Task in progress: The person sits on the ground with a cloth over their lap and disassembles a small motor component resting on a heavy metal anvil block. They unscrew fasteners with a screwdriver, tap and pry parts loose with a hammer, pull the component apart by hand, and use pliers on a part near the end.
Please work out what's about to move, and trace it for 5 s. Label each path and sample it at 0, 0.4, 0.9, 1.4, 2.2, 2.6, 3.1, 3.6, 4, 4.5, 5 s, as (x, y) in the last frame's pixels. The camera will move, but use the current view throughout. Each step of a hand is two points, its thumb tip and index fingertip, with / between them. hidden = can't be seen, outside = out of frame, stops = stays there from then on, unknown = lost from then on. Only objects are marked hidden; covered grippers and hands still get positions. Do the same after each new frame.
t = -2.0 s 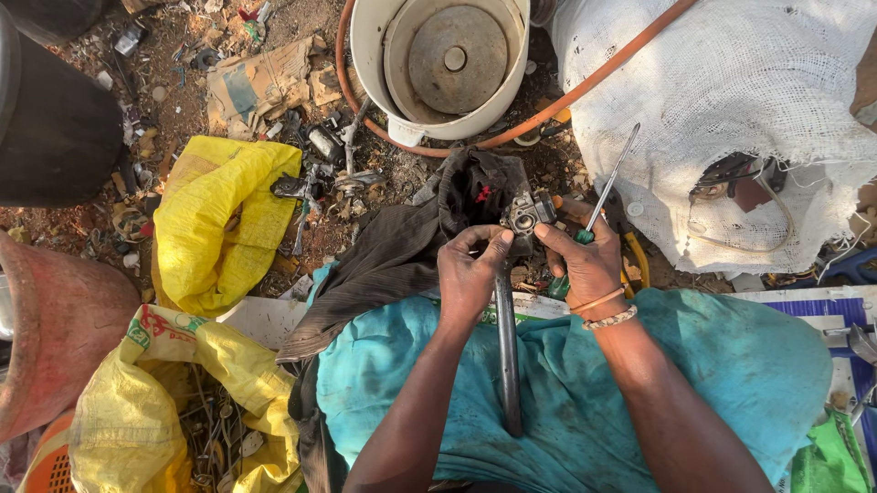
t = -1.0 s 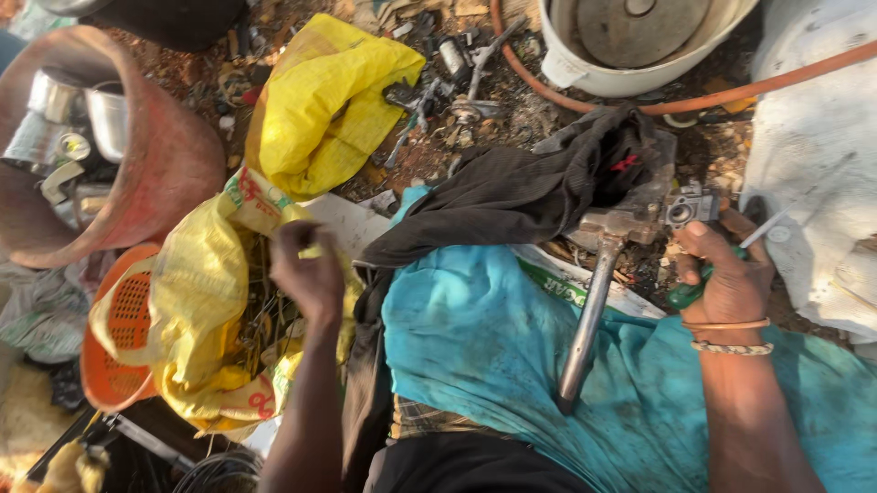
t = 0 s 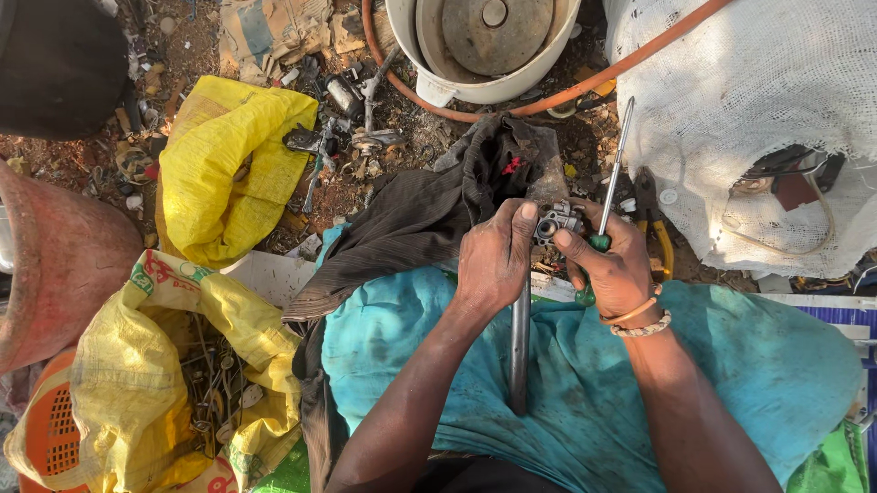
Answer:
small metal motor component: (555, 226) (570, 222) (564, 236) (559, 223) (557, 208) (527, 227) (402, 195) (465, 150) (469, 159) (470, 155) (470, 152)
green-handled screwdriver: (606, 216) (618, 230) (612, 221) (617, 222) (613, 211) (564, 220) (618, 205) (600, 190) (546, 209) (523, 213) (519, 215)
dark brown striped cloth: (418, 219) (418, 219) (418, 219) (418, 219) (397, 225) (380, 231) (359, 254) (365, 250) stops
small black plastic piece: hidden (483, 204) (151, 352) (126, 377) hidden hidden hidden hidden hidden hidden hidden
left hand: (531, 206)/(531, 210) (465, 186)/(486, 197) (119, 354)/(150, 356) (453, 254)/(420, 200) (456, 269)/(439, 254) (506, 260)/(505, 203) (416, 209)/(394, 187) (457, 159)/(460, 126) (491, 172)/(457, 123) (499, 158)/(462, 121) (499, 155)/(461, 121)
right hand: (559, 235)/(560, 208) (580, 223)/(577, 211) (584, 243)/(565, 212) (555, 244)/(579, 189) (551, 228)/(572, 187) (513, 246)/(543, 194) (581, 209)/(600, 190) (577, 216)/(594, 186) (545, 232)/(559, 210) (528, 238)/(541, 215) (524, 239)/(534, 219)

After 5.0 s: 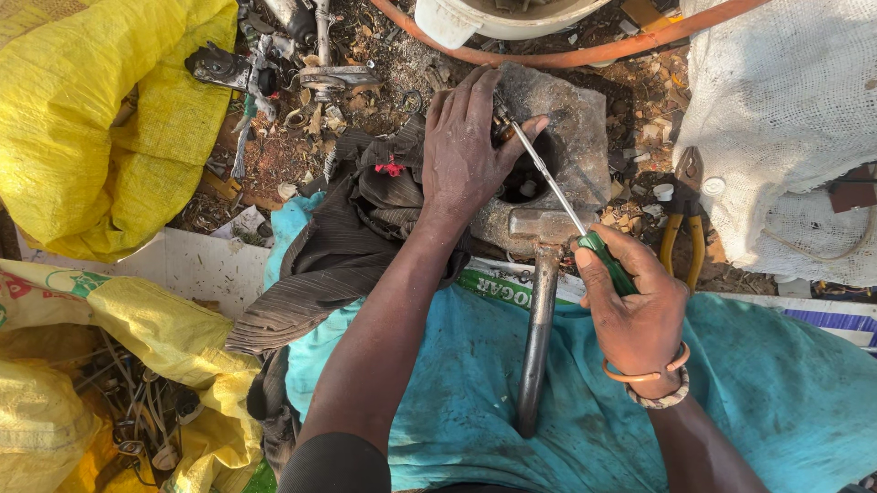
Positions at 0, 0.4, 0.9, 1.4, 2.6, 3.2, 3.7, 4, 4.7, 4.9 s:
green-handled screwdriver: (574, 219) (571, 214) (573, 208) (577, 226) (591, 179) (579, 171) (567, 157) (632, 185) (639, 280) (710, 216)
left hand: (544, 126)/(490, 69) (542, 124)/(494, 68) (523, 111)/(494, 69) (525, 122)/(498, 72) (539, 118)/(489, 71) (535, 119)/(483, 78) (534, 121)/(483, 78) (534, 120)/(483, 78) (534, 116)/(481, 80) (535, 113)/(480, 78)
right hand: (582, 255)/(594, 226) (589, 250)/(591, 228) (598, 227)/(582, 220) (583, 248)/(574, 234) (589, 190)/(592, 186) (563, 184)/(586, 169) (554, 176)/(572, 155) (623, 137)/(606, 133) (640, 325)/(669, 263) (696, 272)/(736, 234)

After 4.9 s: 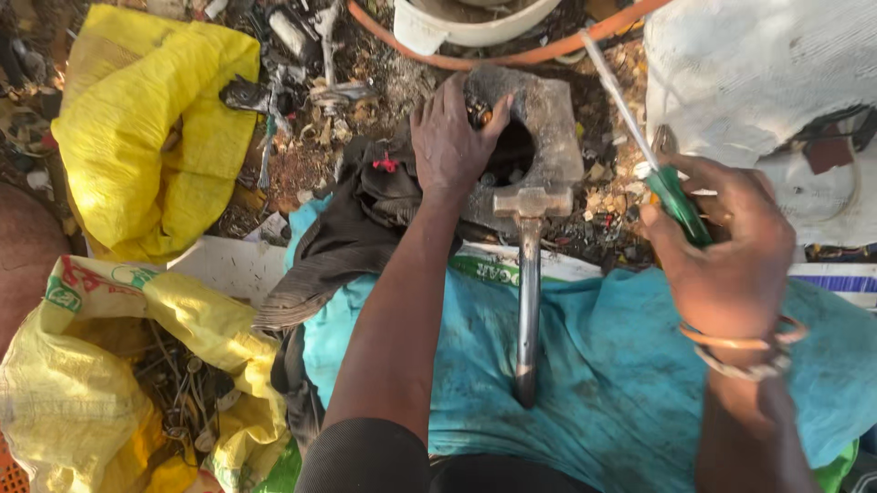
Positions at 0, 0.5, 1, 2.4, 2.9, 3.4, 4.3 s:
green-handled screwdriver: (650, 159) (569, 169) (570, 171) (578, 158) (585, 154) (585, 153) (515, 108)
right hand: (644, 210)/(675, 172) (606, 195)/(612, 181) (598, 197)/(609, 184) (633, 178)/(632, 172) (631, 180)/(642, 171) (634, 188)/(650, 172) (494, 112)/(501, 97)

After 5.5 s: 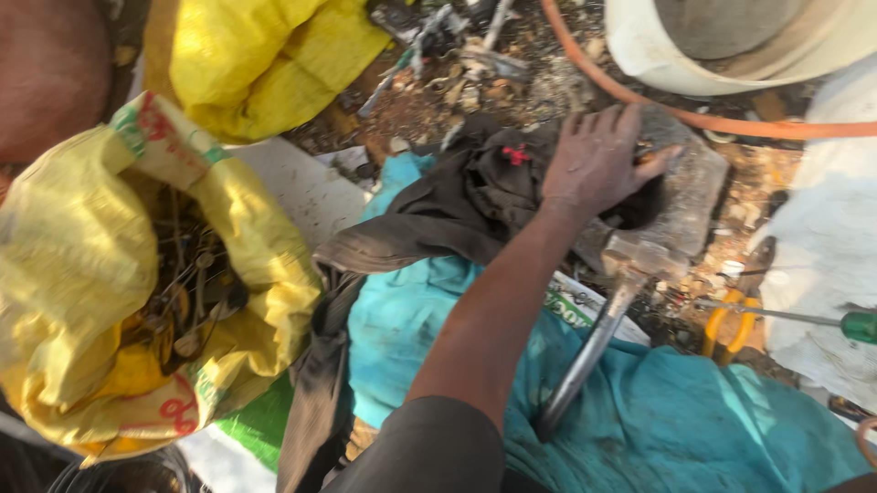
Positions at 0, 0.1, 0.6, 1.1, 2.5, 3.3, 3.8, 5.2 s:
small metal motor component: (644, 151) (639, 152) (626, 152) (627, 154) (631, 152) (628, 143) stops
green-handled screwdriver: (822, 322) (849, 297) (693, 264) (686, 259) (670, 263) (710, 243) stops
right hand: (830, 337)/(846, 281) (873, 354)/outside (715, 303)/(719, 283) (712, 290)/(714, 273) (678, 278)/(664, 272) (741, 287)/(753, 281) (744, 286)/(764, 288) (741, 294)/(756, 289)

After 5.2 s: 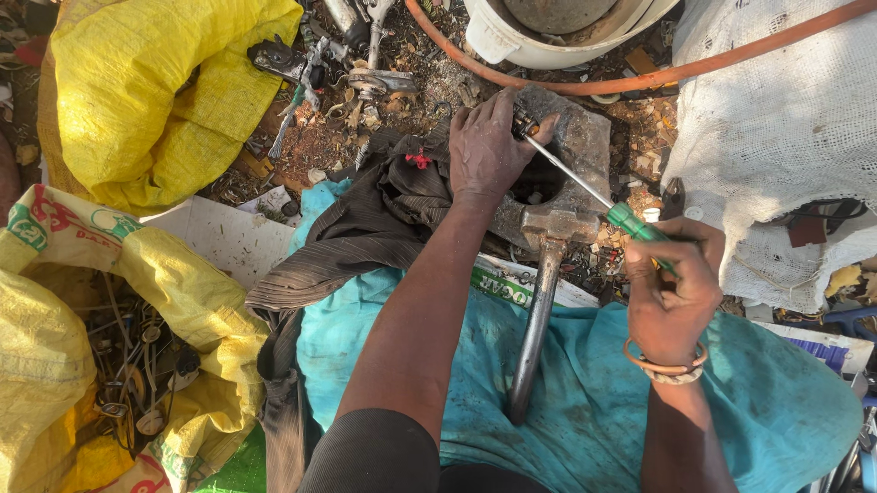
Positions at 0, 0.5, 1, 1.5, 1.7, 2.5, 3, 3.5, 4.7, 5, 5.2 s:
small metal motor component: (523, 123) (521, 124) (523, 125) (524, 124) (525, 123) (527, 126) (530, 131) (532, 131) (550, 119) (544, 123) (532, 125)
green-handled screwdriver: (603, 201) (606, 203) (609, 198) (608, 202) (612, 201) (613, 202) (647, 189) (651, 186) (454, 246) (665, 170) (660, 182)
right hand: (640, 235)/(653, 226) (644, 234)/(649, 220) (654, 244)/(657, 228) (641, 233)/(653, 226) (653, 236)/(651, 235) (652, 232)/(662, 224) (667, 238)/(668, 215) (583, 183)/(590, 173) (384, 255)/(386, 234) (611, 164)/(611, 167) (612, 179)/(608, 184)

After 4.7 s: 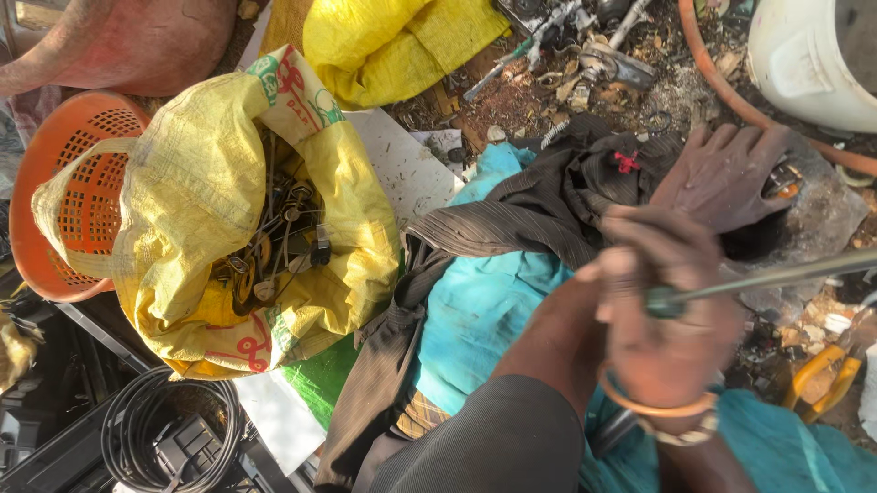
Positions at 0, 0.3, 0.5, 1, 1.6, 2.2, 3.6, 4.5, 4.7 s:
small metal motor component: (781, 182) (774, 184) (760, 181) (732, 170) (735, 171) (745, 171) (745, 178) stops
green-handled screwdriver: (713, 289) outside outside (854, 266) (857, 268) (833, 280) (808, 291) (804, 291) (817, 283)
left hand: (789, 205)/(775, 137) (797, 199)/(771, 129) (787, 200)/(767, 134) (740, 191)/(739, 134) (757, 191)/(748, 147) (767, 182)/(763, 139) (786, 174)/(761, 143) (759, 187)/(762, 156) (759, 181)/(764, 149)
right hand: (620, 262)/(625, 241) (851, 262)/(842, 264) (835, 277)/(819, 278) (818, 304)/(859, 266) (817, 303)/(853, 267) (826, 312)/(851, 288) (828, 311)/(802, 309) (826, 316)/(816, 301) (801, 317)/(842, 290)

